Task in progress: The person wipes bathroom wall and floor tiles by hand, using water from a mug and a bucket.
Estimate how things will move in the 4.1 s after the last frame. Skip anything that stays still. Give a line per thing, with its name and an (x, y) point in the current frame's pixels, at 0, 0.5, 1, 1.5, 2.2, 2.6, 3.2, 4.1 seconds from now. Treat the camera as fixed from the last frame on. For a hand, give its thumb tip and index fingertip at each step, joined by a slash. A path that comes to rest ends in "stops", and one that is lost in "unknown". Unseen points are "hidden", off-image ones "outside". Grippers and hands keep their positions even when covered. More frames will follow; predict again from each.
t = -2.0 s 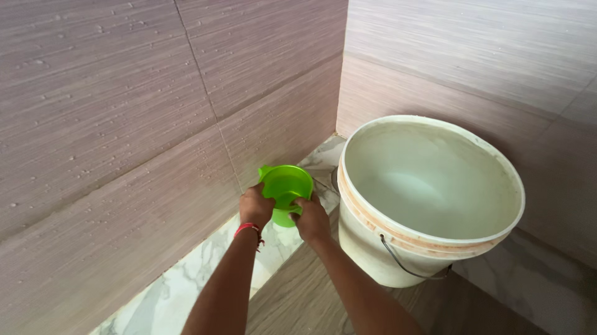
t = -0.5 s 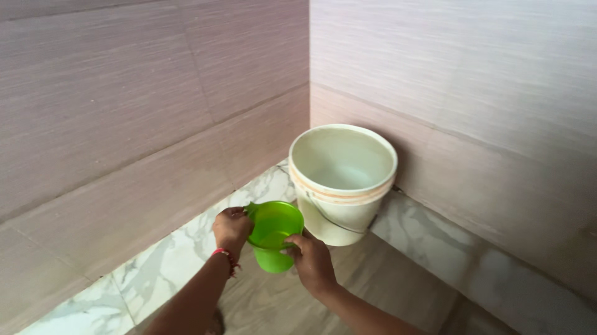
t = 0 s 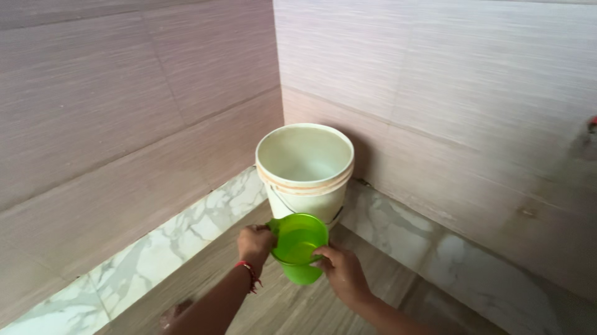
green plastic mug: (300, 245) (362, 242) (389, 238) (385, 236) (391, 234) (397, 230) (389, 222) (379, 211)
left hand: (272, 238)/(271, 232) (335, 230)/(331, 224) (368, 202)/(359, 214) (369, 207)/(370, 215) (384, 208)/(378, 215) (391, 204)/(385, 212) (379, 195)/(374, 206) (372, 189)/(368, 197)
right hand: (314, 262)/(315, 253) (380, 261)/(379, 253) (409, 259)/(410, 251) (406, 258)/(420, 238) (402, 259)/(423, 243) (405, 254)/(429, 238) (382, 250)/(383, 234) (382, 222)/(394, 203)

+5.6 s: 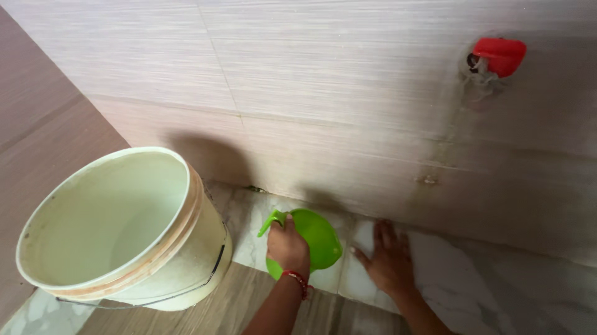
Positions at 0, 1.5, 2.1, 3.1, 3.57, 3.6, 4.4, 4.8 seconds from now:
green plastic mug: (310, 242) (377, 246) (376, 245) (382, 247) (401, 243) (402, 243) (420, 248) (442, 251)
left hand: (287, 214)/(290, 225) (353, 220)/(355, 229) (354, 218)/(355, 228) (362, 219)/(359, 227) (380, 216)/(376, 223) (382, 216)/(378, 224) (403, 223)/(397, 223) (431, 219)/(421, 225)
right hand: (354, 247)/(381, 220) (429, 263)/(468, 245) (438, 270)/(473, 246) (539, 285)/(586, 269) (514, 296)/(554, 274) (508, 299)/(546, 274) (488, 302)/(522, 273) (433, 310)/(447, 280)

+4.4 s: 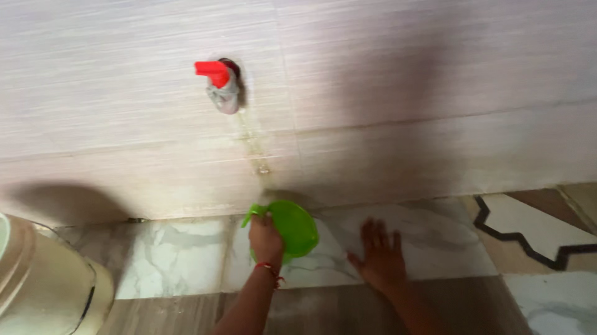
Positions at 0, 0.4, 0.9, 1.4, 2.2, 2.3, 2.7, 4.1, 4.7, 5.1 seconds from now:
green plastic mug: (288, 230) (304, 226) (356, 219) (369, 217) (385, 219) (383, 218) (382, 218) (409, 208) (414, 197) (414, 196)
left hand: (268, 213)/(267, 215) (289, 203)/(284, 210) (344, 192)/(341, 200) (365, 189)/(362, 188) (376, 191)/(371, 193) (371, 191)/(367, 193) (377, 190)/(374, 191) (407, 181)/(403, 182) (412, 183)/(410, 175) (413, 175)/(410, 176)
right hand: (348, 254)/(367, 223) (307, 277)/(318, 248) (375, 256)/(401, 228) (387, 251)/(421, 229) (404, 246)/(427, 220) (397, 247)/(421, 223) (375, 256)/(385, 236) (414, 221)/(424, 199) (421, 226)/(434, 201) (420, 228)/(431, 202)

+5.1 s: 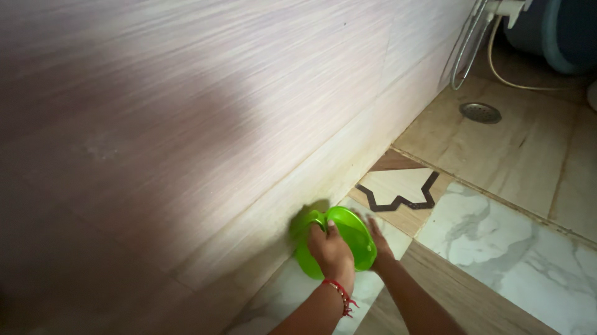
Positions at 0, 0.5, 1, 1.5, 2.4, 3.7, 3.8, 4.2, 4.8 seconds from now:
green plastic mug: (342, 241) (328, 241) (335, 238) (333, 239) (351, 233) (370, 228) stops
left hand: (330, 222)/(326, 223) (331, 219)/(322, 225) (343, 210)/(325, 220) (339, 207)/(324, 213) (354, 209)/(341, 215) (360, 212)/(357, 213) (360, 216)/(356, 209) (364, 210)/(361, 211) (354, 221)/(352, 211)
right hand: (351, 256)/(344, 226) (339, 262)/(331, 237) (361, 243)/(351, 222) (351, 226)/(321, 232) (378, 231)/(385, 209) (387, 250)/(399, 224) (385, 235)/(393, 209) (419, 243)/(448, 226) (405, 229)/(419, 207)

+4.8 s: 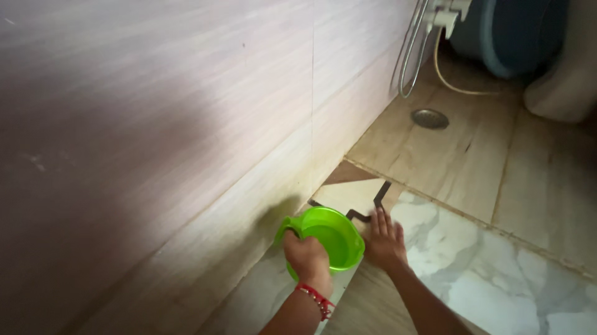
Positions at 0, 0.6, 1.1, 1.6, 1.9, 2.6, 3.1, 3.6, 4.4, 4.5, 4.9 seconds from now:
green plastic mug: (326, 242) (333, 242) (351, 214) (355, 206) (369, 205) (357, 207) (362, 204) (381, 205) (359, 187) (356, 185) (369, 184)
left hand: (307, 234)/(305, 224) (308, 234)/(304, 227) (328, 198)/(325, 195) (338, 189)/(339, 185) (352, 188)/(353, 186) (340, 189)/(342, 187) (336, 188)/(342, 195) (339, 250)/(313, 223) (348, 222)/(331, 190) (351, 213)/(336, 181) (353, 217)/(336, 188)
right hand: (362, 236)/(374, 213) (372, 264)/(380, 240) (379, 256)/(383, 234) (382, 261)/(381, 238) (386, 249)/(386, 234) (375, 270)/(374, 244) (361, 235)/(373, 224) (381, 232)/(393, 214) (358, 207)/(362, 190) (355, 206)/(362, 189) (366, 206)/(375, 193)

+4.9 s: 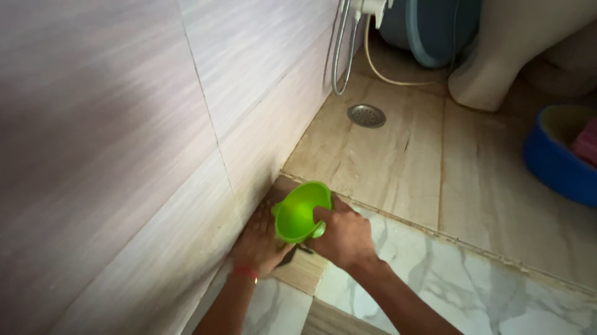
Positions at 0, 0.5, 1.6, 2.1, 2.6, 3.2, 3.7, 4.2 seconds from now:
green plastic mug: (304, 212) (318, 202) (324, 192) (329, 193) (382, 202) (390, 208) (411, 201) (428, 201)
left hand: (294, 241)/(272, 208) (306, 217)/(297, 196) (320, 221)/(308, 188) (309, 213)/(283, 184) (376, 259)/(366, 227) (374, 257)/(366, 228) (390, 247)/(372, 215) (390, 244)/(367, 213)
right hand: (302, 241)/(312, 222) (319, 226)/(329, 209) (323, 217)/(332, 198) (329, 217)/(338, 196) (378, 227)/(392, 211) (389, 233)/(399, 214) (405, 223)/(423, 208) (424, 226)/(442, 209)

